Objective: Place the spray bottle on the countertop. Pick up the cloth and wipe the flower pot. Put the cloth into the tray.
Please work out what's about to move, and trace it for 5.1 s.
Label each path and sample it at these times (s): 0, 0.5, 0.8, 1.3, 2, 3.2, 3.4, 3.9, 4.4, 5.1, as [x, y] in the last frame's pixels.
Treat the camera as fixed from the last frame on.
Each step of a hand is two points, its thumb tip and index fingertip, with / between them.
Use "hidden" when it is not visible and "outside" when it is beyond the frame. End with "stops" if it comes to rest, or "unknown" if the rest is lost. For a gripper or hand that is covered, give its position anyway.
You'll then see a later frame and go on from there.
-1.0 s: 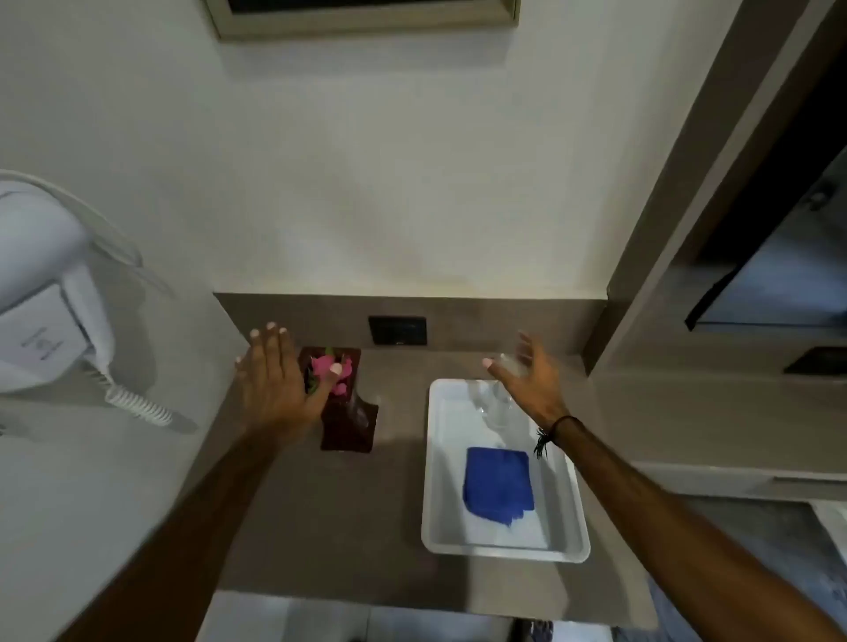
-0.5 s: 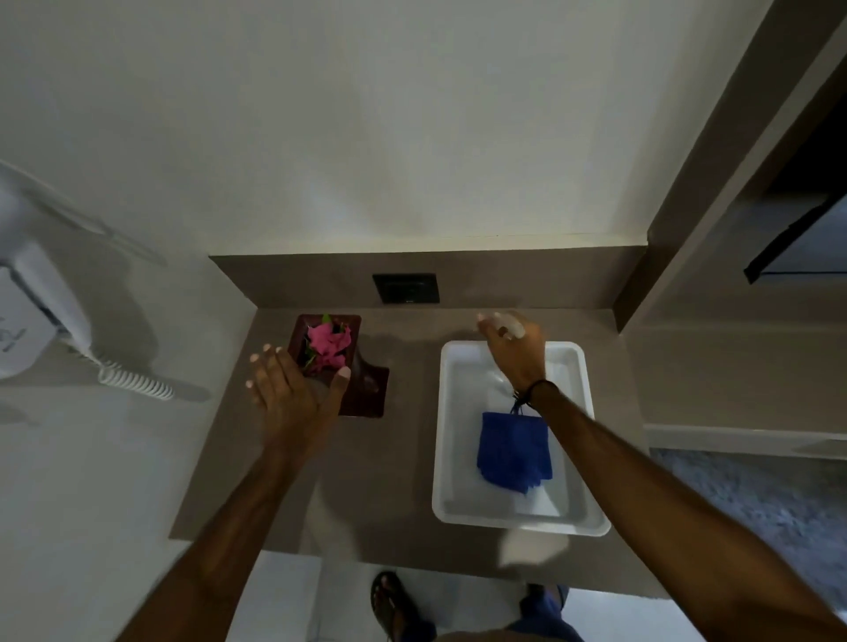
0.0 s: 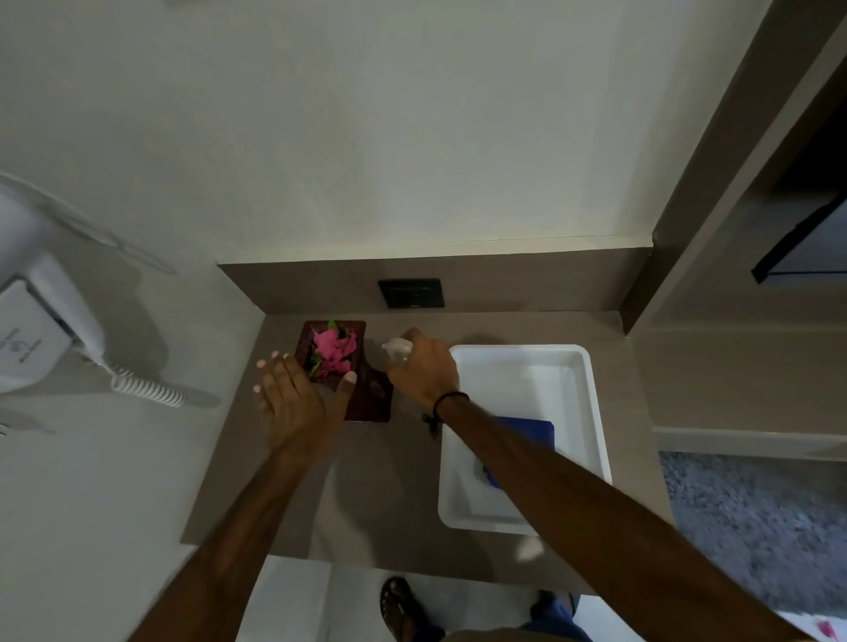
clear spray bottle: [402, 360] [507, 360] [515, 365] stops
blue cloth: [525, 441] [525, 441] [525, 441] [509, 461] [382, 379] [372, 379] [372, 367] [374, 382] [409, 385] [521, 454]
left hand: [348, 377]/[282, 356] [350, 377]/[283, 358] [349, 377]/[283, 358] [351, 378]/[284, 358] [352, 377]/[285, 356] [352, 373]/[286, 354] [350, 373]/[284, 354] [350, 373]/[283, 354] [347, 363]/[282, 334] [501, 457]/[494, 439]
right hand: [384, 363]/[399, 348] [481, 329]/[494, 324] [495, 356]/[521, 332] [501, 459]/[521, 444] [379, 405]/[379, 382] [377, 391]/[376, 380] [372, 385]/[381, 358] [375, 394]/[378, 371] [424, 388]/[416, 368] [539, 454]/[547, 449]

